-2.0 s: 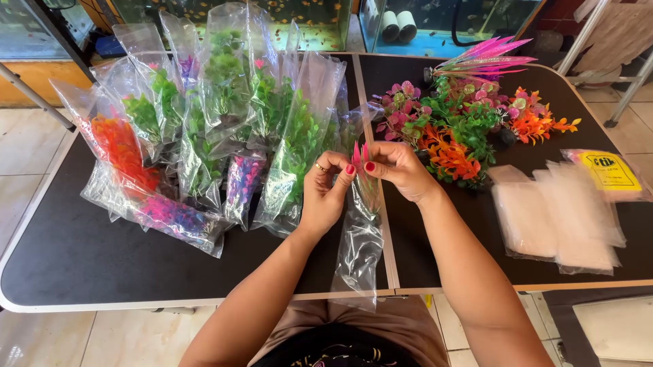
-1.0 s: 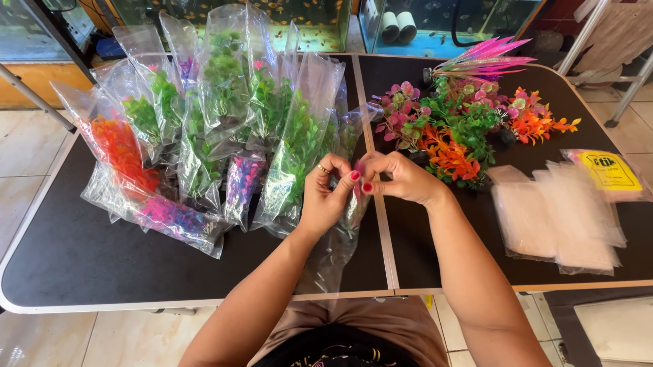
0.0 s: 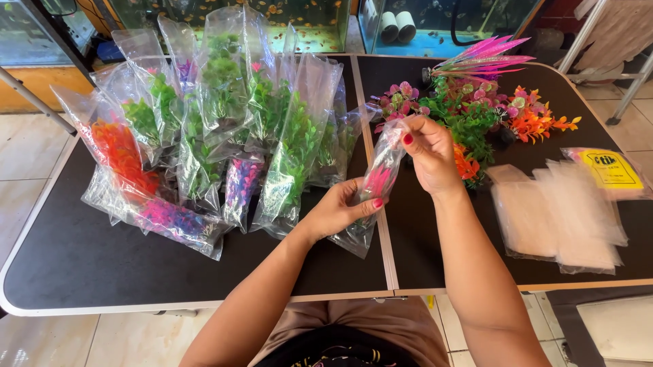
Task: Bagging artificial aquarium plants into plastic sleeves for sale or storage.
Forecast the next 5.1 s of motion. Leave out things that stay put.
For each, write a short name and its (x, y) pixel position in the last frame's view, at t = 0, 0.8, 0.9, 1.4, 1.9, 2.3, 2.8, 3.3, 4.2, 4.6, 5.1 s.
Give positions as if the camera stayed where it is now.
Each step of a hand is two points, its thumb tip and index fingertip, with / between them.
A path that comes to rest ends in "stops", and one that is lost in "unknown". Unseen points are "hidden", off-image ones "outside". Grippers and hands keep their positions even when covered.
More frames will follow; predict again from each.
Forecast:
small pink spiky plant: (374, 192) (386, 204) (388, 206) (381, 197) (372, 181) (380, 183) (379, 184) (387, 191) (332, 141) (211, 60) (227, 57)
clear plastic sleeve: (374, 190) (394, 185) (396, 186) (403, 172) (390, 149) (398, 165) (403, 160) (408, 172) (338, 106) (196, 35) (221, 35)
left hand: (387, 203)/(385, 195) (392, 226)/(387, 211) (393, 219)/(391, 204) (384, 214)/(382, 204) (374, 193)/(375, 178) (377, 212)/(371, 198) (374, 207)/(369, 197) (376, 214)/(368, 206) (330, 176)/(322, 155) (224, 76)/(191, 55) (247, 73)/(228, 47)
right hand: (404, 136)/(404, 137) (429, 131)/(437, 131) (427, 138)/(436, 137) (455, 117)/(464, 118) (492, 100)/(457, 92) (420, 119)/(409, 120) (491, 95)/(471, 102) (455, 106)/(450, 106) (499, 111)/(492, 108) (387, 141)/(382, 137) (373, 157)/(367, 153)

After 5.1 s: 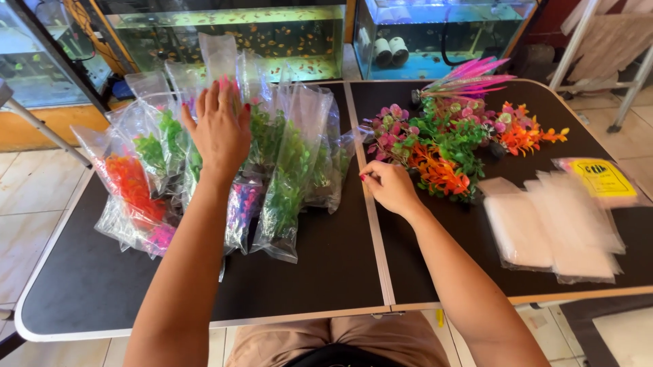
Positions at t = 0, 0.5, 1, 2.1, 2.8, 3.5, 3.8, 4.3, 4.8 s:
small pink spiky plant: (227, 94) (230, 95) (236, 107) stops
clear plastic sleeve: (221, 74) (226, 79) (230, 93) stops
clear plastic sleeve: hidden hidden hidden (571, 223) outside (464, 234) (433, 252) (395, 233) (388, 244)
left hand: (245, 108)/(227, 86) (262, 116)/(232, 90) (366, 252)/(368, 229) (381, 276)/(383, 254) (379, 275)/(382, 254) (397, 290)/(383, 254) (373, 333)/(377, 330) (358, 287)/(367, 246) (382, 200)/(365, 197)
right hand: (366, 179)/(361, 175) (367, 180)/(364, 176) (507, 181)/(502, 171) (595, 249)/(579, 239) outside (501, 205)/(507, 214) (457, 223)/(488, 203) (395, 195)/(393, 191) (380, 180)/(376, 178)

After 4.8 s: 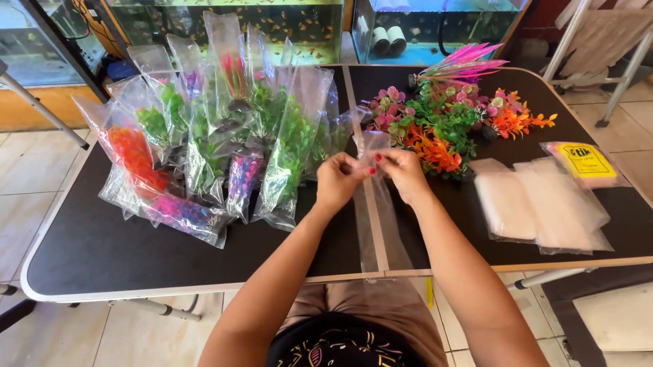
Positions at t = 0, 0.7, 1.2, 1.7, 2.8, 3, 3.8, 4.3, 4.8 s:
clear plastic sleeve: (381, 214) (376, 226) (365, 200) (365, 196) (376, 155) (370, 186) (374, 230) (368, 230) (363, 230)
pink and green round-leaf plant: (392, 114) (392, 114) (392, 114) (392, 114) (392, 114) (392, 114) (392, 114) (391, 113) (419, 96)
left hand: (376, 172)/(360, 169) (364, 173)/(361, 174) (367, 168)/(356, 174) (371, 176)/(363, 180) (385, 195)/(366, 191) (370, 173)/(357, 161) (358, 162)/(356, 165) (356, 160)/(349, 168) (348, 157)/(344, 166)
right hand: (375, 153)/(370, 151) (373, 160)/(376, 168) (364, 175)/(360, 164) (370, 162)/(369, 156) (380, 155)/(378, 155) (360, 179)/(367, 176) (357, 174)/(367, 183) (388, 158)/(402, 139) (436, 118)/(435, 122)

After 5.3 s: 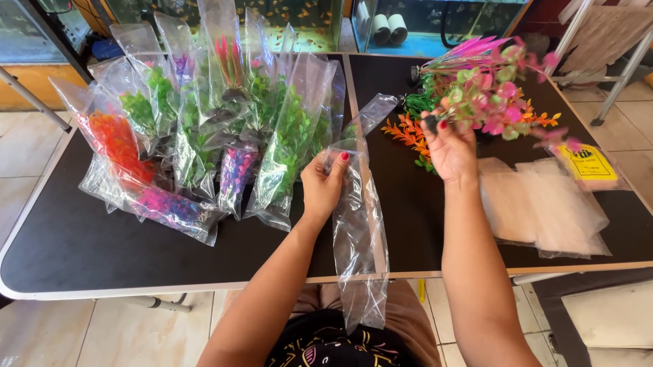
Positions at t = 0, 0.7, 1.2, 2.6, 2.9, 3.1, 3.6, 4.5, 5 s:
clear plastic sleeve: (358, 240) (351, 244) (353, 245) (346, 251) (346, 251) (347, 251) (354, 249) (365, 246) (362, 251)
pink and green round-leaf plant: (488, 100) (440, 120) (434, 122) (396, 122) (388, 123) (377, 124) (371, 131) (363, 128) (355, 143)
left hand: (348, 153)/(348, 167) (368, 167)/(352, 168) (369, 170)/(354, 167) (373, 165)/(368, 158) (377, 169)/(370, 157) (377, 169)/(369, 154) (366, 163)/(355, 163) (372, 172)/(359, 156) (372, 166)/(359, 151)
right hand: (441, 120)/(444, 105) (397, 137)/(404, 124) (379, 148)/(391, 133) (370, 168)/(379, 138) (370, 168)/(373, 145) (371, 165)/(370, 145) (357, 168)/(364, 170) (364, 161)/(366, 152) (368, 169)/(376, 167)

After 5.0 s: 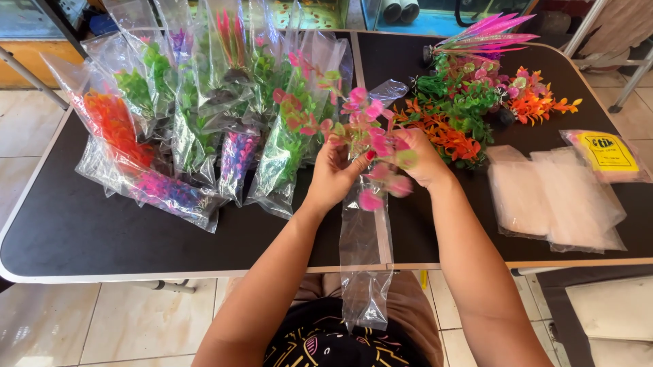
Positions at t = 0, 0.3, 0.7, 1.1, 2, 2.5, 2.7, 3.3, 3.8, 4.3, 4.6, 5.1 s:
clear plastic sleeve: (365, 241) (370, 241) (366, 241) (368, 240) (417, 218) (383, 232) (381, 235) (367, 243) (361, 232) (370, 239) (378, 226) (381, 228)
pink and green round-leaf plant: (361, 128) (361, 138) (360, 133) (363, 128) (365, 114) (364, 114) (369, 117) (375, 132) (378, 117) (366, 124) (345, 116) (347, 117)
left hand: (379, 153)/(365, 137) (376, 157)/(367, 154) (364, 147)/(358, 156) (361, 142)/(357, 157) (363, 151)/(356, 150) (353, 144)/(349, 145) (362, 147)/(356, 148) (359, 146)/(357, 148) (369, 148)/(357, 132) (371, 147)/(356, 122) (354, 137)/(339, 125) (353, 139)/(338, 128)
right hand: (374, 156)/(383, 154) (388, 134)/(392, 142) (399, 139)/(394, 143) (375, 161)/(377, 153) (402, 131)/(397, 129) (391, 145)/(385, 114) (389, 133)/(388, 139) (376, 167)/(375, 154) (375, 142)/(378, 136) (375, 151)/(376, 145) (384, 139)/(384, 142) (373, 149)/(376, 142)

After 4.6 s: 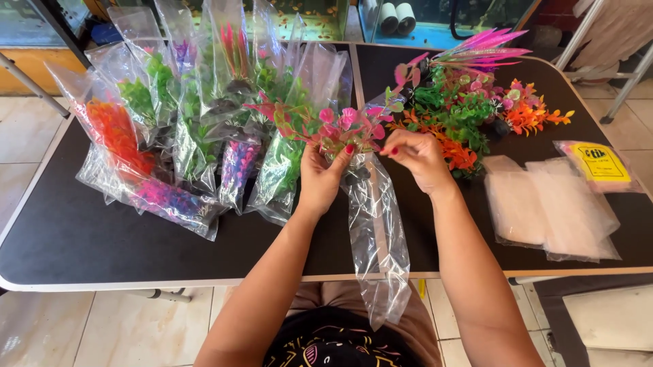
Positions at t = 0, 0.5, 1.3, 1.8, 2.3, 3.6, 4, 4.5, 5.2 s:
clear plastic sleeve: (377, 234) (381, 236) (388, 238) (400, 230) (360, 247) (351, 248) (342, 237) (350, 233) (368, 229)
pink and green round-leaf plant: (345, 126) (347, 128) (348, 128) (337, 123) (351, 123) (376, 136) (384, 132) (360, 130) (341, 125)
left hand: (354, 147)/(339, 135) (353, 148)/(339, 137) (346, 146)/(342, 146) (356, 152)/(352, 152) (366, 161)/(361, 150) (356, 153)/(349, 164) (383, 185)/(371, 153) (363, 154)/(349, 143) (350, 147)/(337, 136)
right hand: (384, 148)/(383, 152) (373, 158)/(375, 152) (379, 153)/(380, 151) (379, 150)/(379, 148) (380, 156)/(386, 122) (361, 186)/(357, 163) (369, 171)/(371, 147) (386, 138)/(420, 103) (365, 148)/(362, 147)

